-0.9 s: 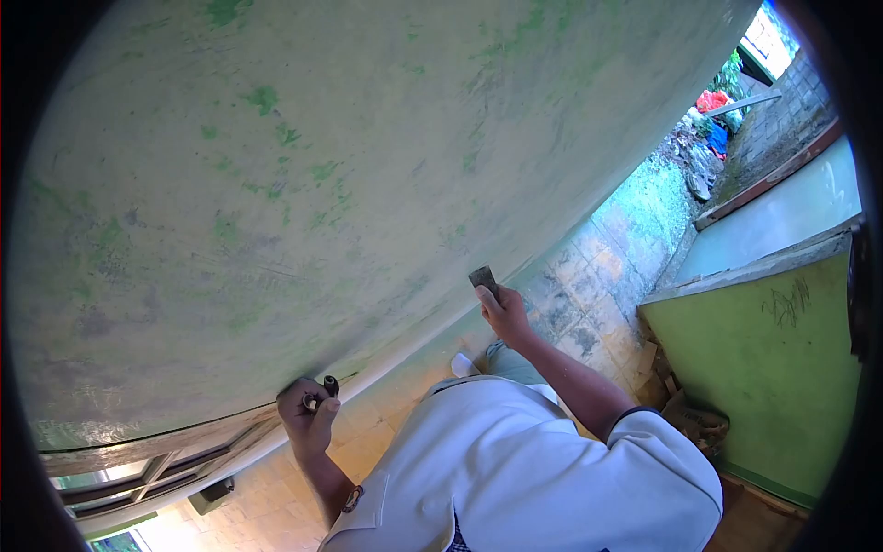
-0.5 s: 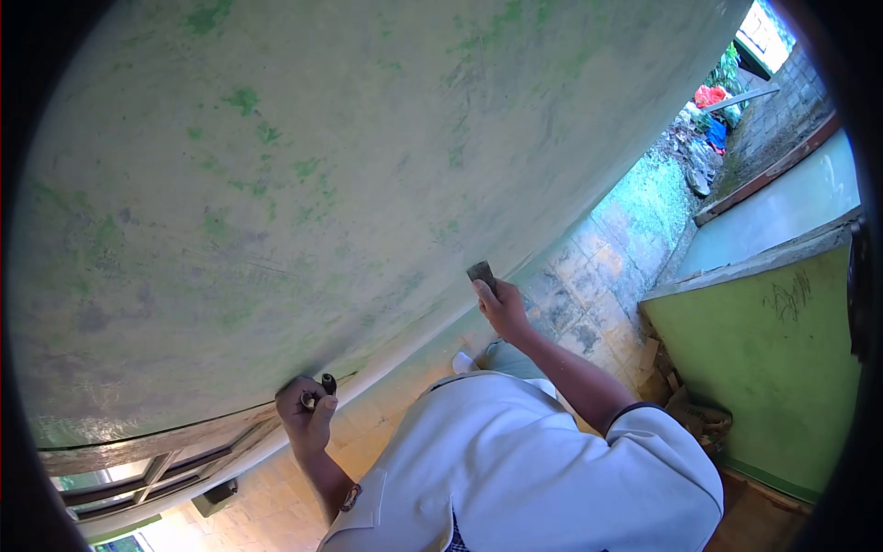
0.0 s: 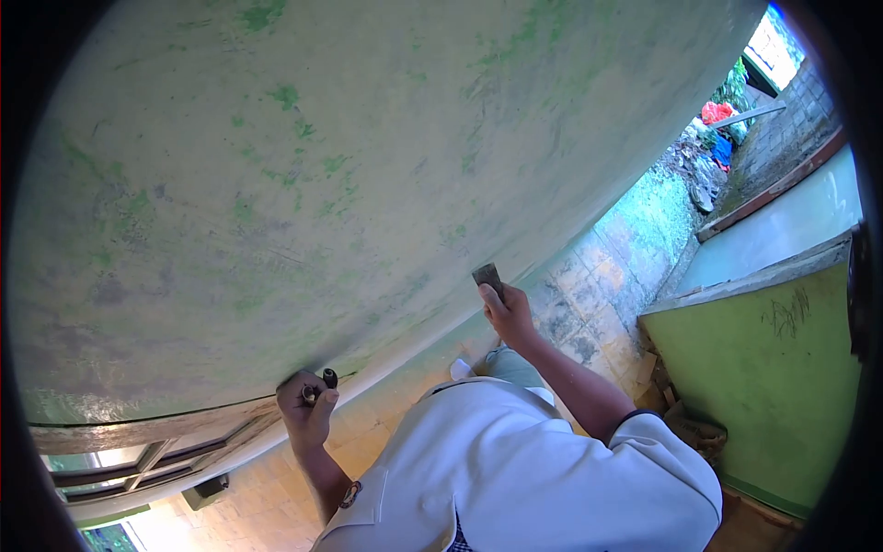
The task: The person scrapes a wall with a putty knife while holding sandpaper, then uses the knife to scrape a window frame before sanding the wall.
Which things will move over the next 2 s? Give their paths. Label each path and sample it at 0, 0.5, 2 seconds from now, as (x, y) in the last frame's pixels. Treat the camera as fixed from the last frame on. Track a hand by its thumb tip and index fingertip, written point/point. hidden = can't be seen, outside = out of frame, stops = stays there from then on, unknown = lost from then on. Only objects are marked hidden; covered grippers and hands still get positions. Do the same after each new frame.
flat grey folded sandpaper: (487, 279) (491, 301) (485, 280)
right hand: (482, 286)/(489, 308) (487, 309)/(497, 328) (479, 285)/(485, 306)

